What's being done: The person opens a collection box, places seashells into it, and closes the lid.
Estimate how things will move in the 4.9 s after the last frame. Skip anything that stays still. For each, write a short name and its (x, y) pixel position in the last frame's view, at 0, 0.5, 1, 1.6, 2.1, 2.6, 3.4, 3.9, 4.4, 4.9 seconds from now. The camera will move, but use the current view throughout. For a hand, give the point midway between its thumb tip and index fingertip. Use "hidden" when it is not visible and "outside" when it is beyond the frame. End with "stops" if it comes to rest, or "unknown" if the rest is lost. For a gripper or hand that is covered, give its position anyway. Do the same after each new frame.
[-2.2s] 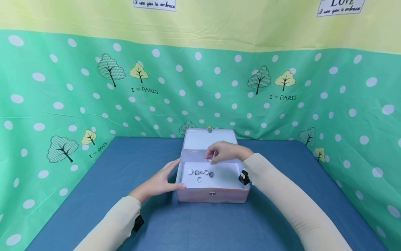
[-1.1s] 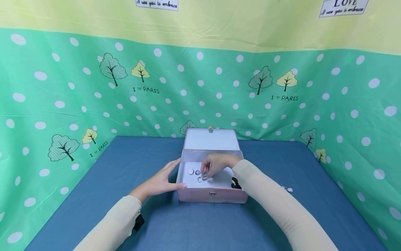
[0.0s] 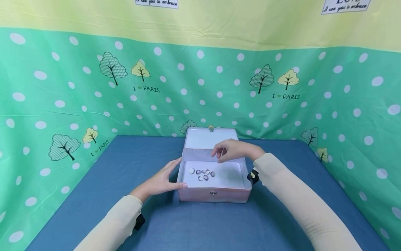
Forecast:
small purple-white seashell: (285, 187) (285, 187) (285, 187) (285, 187) (284, 188) (284, 188) (275, 175) (261, 163) (242, 154) (226, 152)
right hand: (212, 161) (228, 159) (249, 163) (271, 178) (281, 190) (282, 191) (272, 178) (258, 166) (239, 157) (222, 155)

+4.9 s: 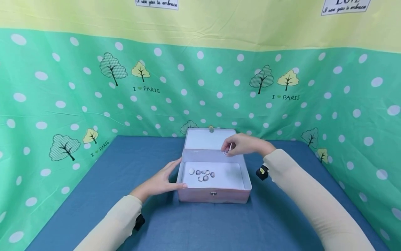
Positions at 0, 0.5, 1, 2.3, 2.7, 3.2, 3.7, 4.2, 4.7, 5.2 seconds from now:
small purple-white seashell: (226, 153) (213, 157) (208, 164) (212, 170) stops
right hand: (222, 155) (209, 160) (205, 166) (212, 161) (220, 160) (238, 161) (263, 168) (280, 180) (288, 191) (289, 193)

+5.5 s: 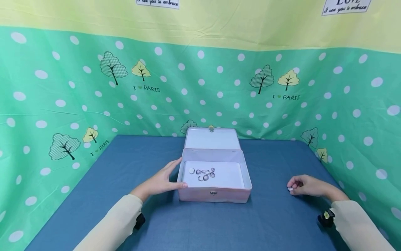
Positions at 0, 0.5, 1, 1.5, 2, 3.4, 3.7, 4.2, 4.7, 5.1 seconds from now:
small white seashell: (291, 189) (285, 180) (273, 168) (254, 158) (233, 153) (208, 169) stops
right hand: (289, 193) (283, 184) (270, 171) (251, 161) (230, 157) (204, 169) (206, 172) (207, 170) (213, 160) (222, 150)

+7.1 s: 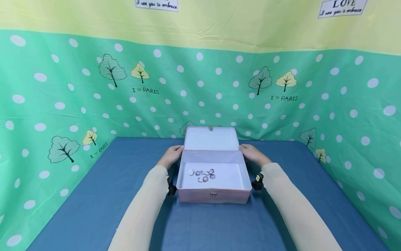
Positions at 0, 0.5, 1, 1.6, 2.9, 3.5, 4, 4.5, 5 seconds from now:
pink tin box with hinged lid: (213, 169) (213, 162) (213, 159) (214, 159) (214, 163) (215, 165) (216, 171) (216, 174) (215, 174)
left hand: (180, 147) (180, 144) (179, 143) (180, 142) (177, 125) (175, 133) (176, 145) (176, 150) (174, 159)
right hand: (236, 147) (237, 144) (238, 144) (239, 145) (243, 151) (228, 154) (211, 156) (209, 164) (210, 178)

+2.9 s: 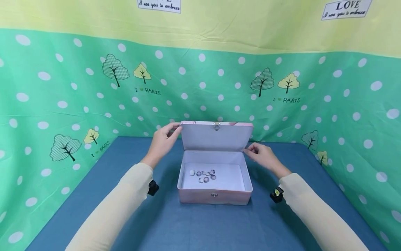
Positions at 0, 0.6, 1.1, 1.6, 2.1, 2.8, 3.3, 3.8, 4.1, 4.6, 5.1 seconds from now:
pink tin box with hinged lid: (215, 164) (216, 166) (216, 172) (216, 175) stops
left hand: (178, 126) (176, 133) (177, 145) (177, 151) (175, 159) (176, 162) (177, 169) unknown
right hand: (244, 153) (229, 155) (211, 157) (209, 164) (211, 179) (211, 193) (210, 204) (210, 209) stops

